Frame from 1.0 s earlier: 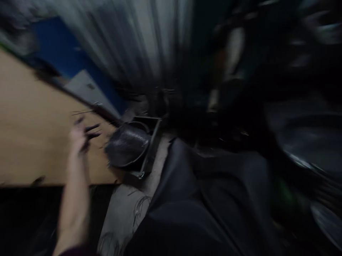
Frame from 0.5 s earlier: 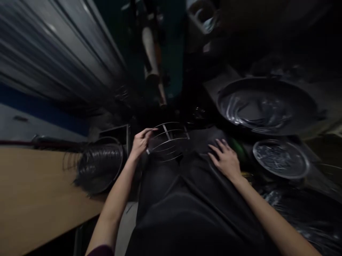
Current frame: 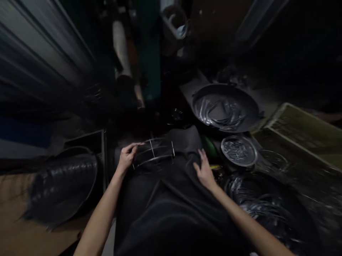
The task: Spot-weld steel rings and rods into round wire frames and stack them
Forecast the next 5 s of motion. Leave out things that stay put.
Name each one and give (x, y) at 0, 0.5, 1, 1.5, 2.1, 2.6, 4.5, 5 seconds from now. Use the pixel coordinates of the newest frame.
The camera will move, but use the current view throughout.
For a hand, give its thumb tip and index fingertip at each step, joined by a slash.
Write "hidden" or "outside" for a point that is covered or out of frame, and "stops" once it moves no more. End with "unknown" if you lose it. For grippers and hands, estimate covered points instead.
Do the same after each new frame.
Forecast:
curved wire grid frame: (154, 153) (162, 151) (161, 156) (153, 161) (157, 158) (144, 134) (145, 124) (145, 124)
curved steel rod: hidden hidden (230, 107) (206, 113) (167, 123) (152, 105) (150, 113) (150, 113)
left hand: (139, 146)/(143, 145) (149, 147)/(150, 140) (151, 165)/(147, 147) (196, 143)/(199, 131) (156, 168)/(144, 144) (142, 136)/(125, 122) (132, 150)/(120, 141) (202, 131)/(201, 116)
right hand: (200, 162)/(202, 151) (226, 120)/(225, 119) (232, 105)/(233, 104) unknown

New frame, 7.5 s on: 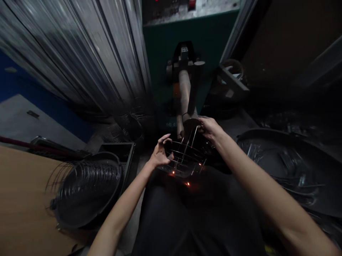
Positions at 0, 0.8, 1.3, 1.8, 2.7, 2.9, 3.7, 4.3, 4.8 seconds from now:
curved wire grid frame: (184, 156) (194, 212) (195, 203) (195, 205) (185, 153) (185, 151) (184, 151) (181, 153) (179, 152)
curved steel rod: (194, 135) (204, 165) (198, 160) (207, 165) (189, 138) hidden hidden hidden hidden
left hand: (172, 153)/(167, 135) (216, 180)/(219, 186) (196, 155)/(196, 167) (195, 220)/(196, 194) (180, 156)/(171, 140) (179, 155)/(171, 138) (177, 151)/(170, 133) (172, 151)/(164, 137) (171, 149)/(164, 134)
right hand: (191, 118)/(196, 120) (190, 150)/(184, 148) (200, 161)/(196, 155) (201, 196)/(202, 201) (185, 128)/(191, 129) (185, 128)/(191, 129) (183, 126)/(189, 128) (182, 123)/(190, 126) (181, 123)/(185, 124)

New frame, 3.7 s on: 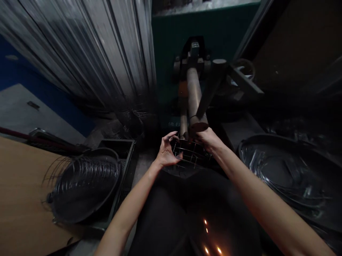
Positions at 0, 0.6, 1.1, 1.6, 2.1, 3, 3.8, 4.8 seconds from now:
curved wire grid frame: (187, 153) (184, 156) (182, 154) (190, 157) (207, 174) outside outside (202, 242)
curved steel rod: hidden hidden hidden (200, 139) (213, 158) (198, 177) (190, 146) (189, 142)
left hand: (181, 153)/(174, 133) (174, 153)/(168, 137) (174, 151)/(167, 135) (176, 157)/(172, 137) (204, 171)/(206, 176) (183, 181)/(186, 177) (183, 149)/(184, 147) (182, 145)/(181, 146)
right hand: (189, 127)/(195, 129) (188, 124)/(196, 127) (186, 124)/(190, 126) (198, 111)/(205, 115) (201, 194)/(193, 190) (212, 190)/(205, 187) (210, 155)/(198, 143) (206, 149)/(200, 145)

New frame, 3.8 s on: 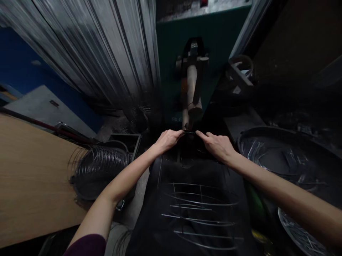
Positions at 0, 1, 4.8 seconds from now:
curved wire grid frame: (199, 215) (198, 204) (171, 141)
curved steel rod: (190, 132) (189, 129) (197, 146)
left hand: (184, 135)/(185, 134) (183, 131)/(182, 133) (171, 149)/(175, 148)
right hand: (207, 139)/(197, 130) (203, 134)/(199, 132) (260, 190)/(263, 193)

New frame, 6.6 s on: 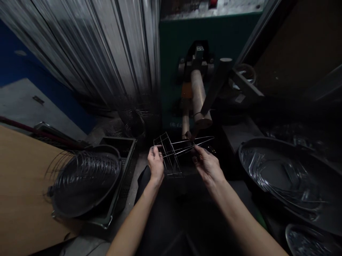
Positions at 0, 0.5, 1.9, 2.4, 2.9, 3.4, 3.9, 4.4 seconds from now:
curved wire grid frame: (168, 154) (167, 153) (175, 176) (175, 170) (172, 168) (170, 162) (162, 158) (162, 157)
curved steel rod: (192, 146) (190, 143) (199, 163) (203, 158) (200, 157) (200, 158) (191, 152) (188, 149)
left hand: (156, 144)/(161, 146) (154, 140)/(160, 142) (162, 161)/(166, 166) (161, 157)/(164, 162) (159, 155)/(162, 161) (156, 153)/(161, 157) (150, 150)/(155, 154) (150, 146)/(155, 151)
right hand: (193, 144)/(197, 146) (203, 150)/(204, 151) (283, 230)/(281, 235) unknown

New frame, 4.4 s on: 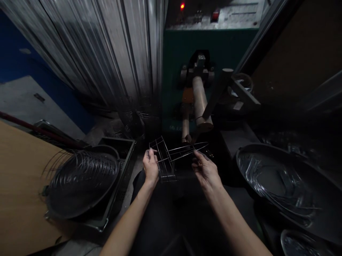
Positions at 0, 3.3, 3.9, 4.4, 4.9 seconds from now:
curved wire grid frame: hidden (186, 188) (189, 194) (178, 192) (178, 192)
curved steel rod: hidden hidden hidden (295, 161) (225, 179)
left hand: (151, 148)/(156, 153) (153, 168)/(153, 178) (175, 189)/(177, 174) (253, 219)/(249, 188) (211, 200)/(217, 205)
right hand: (193, 150)/(198, 152) (202, 205)/(211, 174) (266, 193)/(263, 193) outside/(334, 178) (215, 183)/(209, 182)

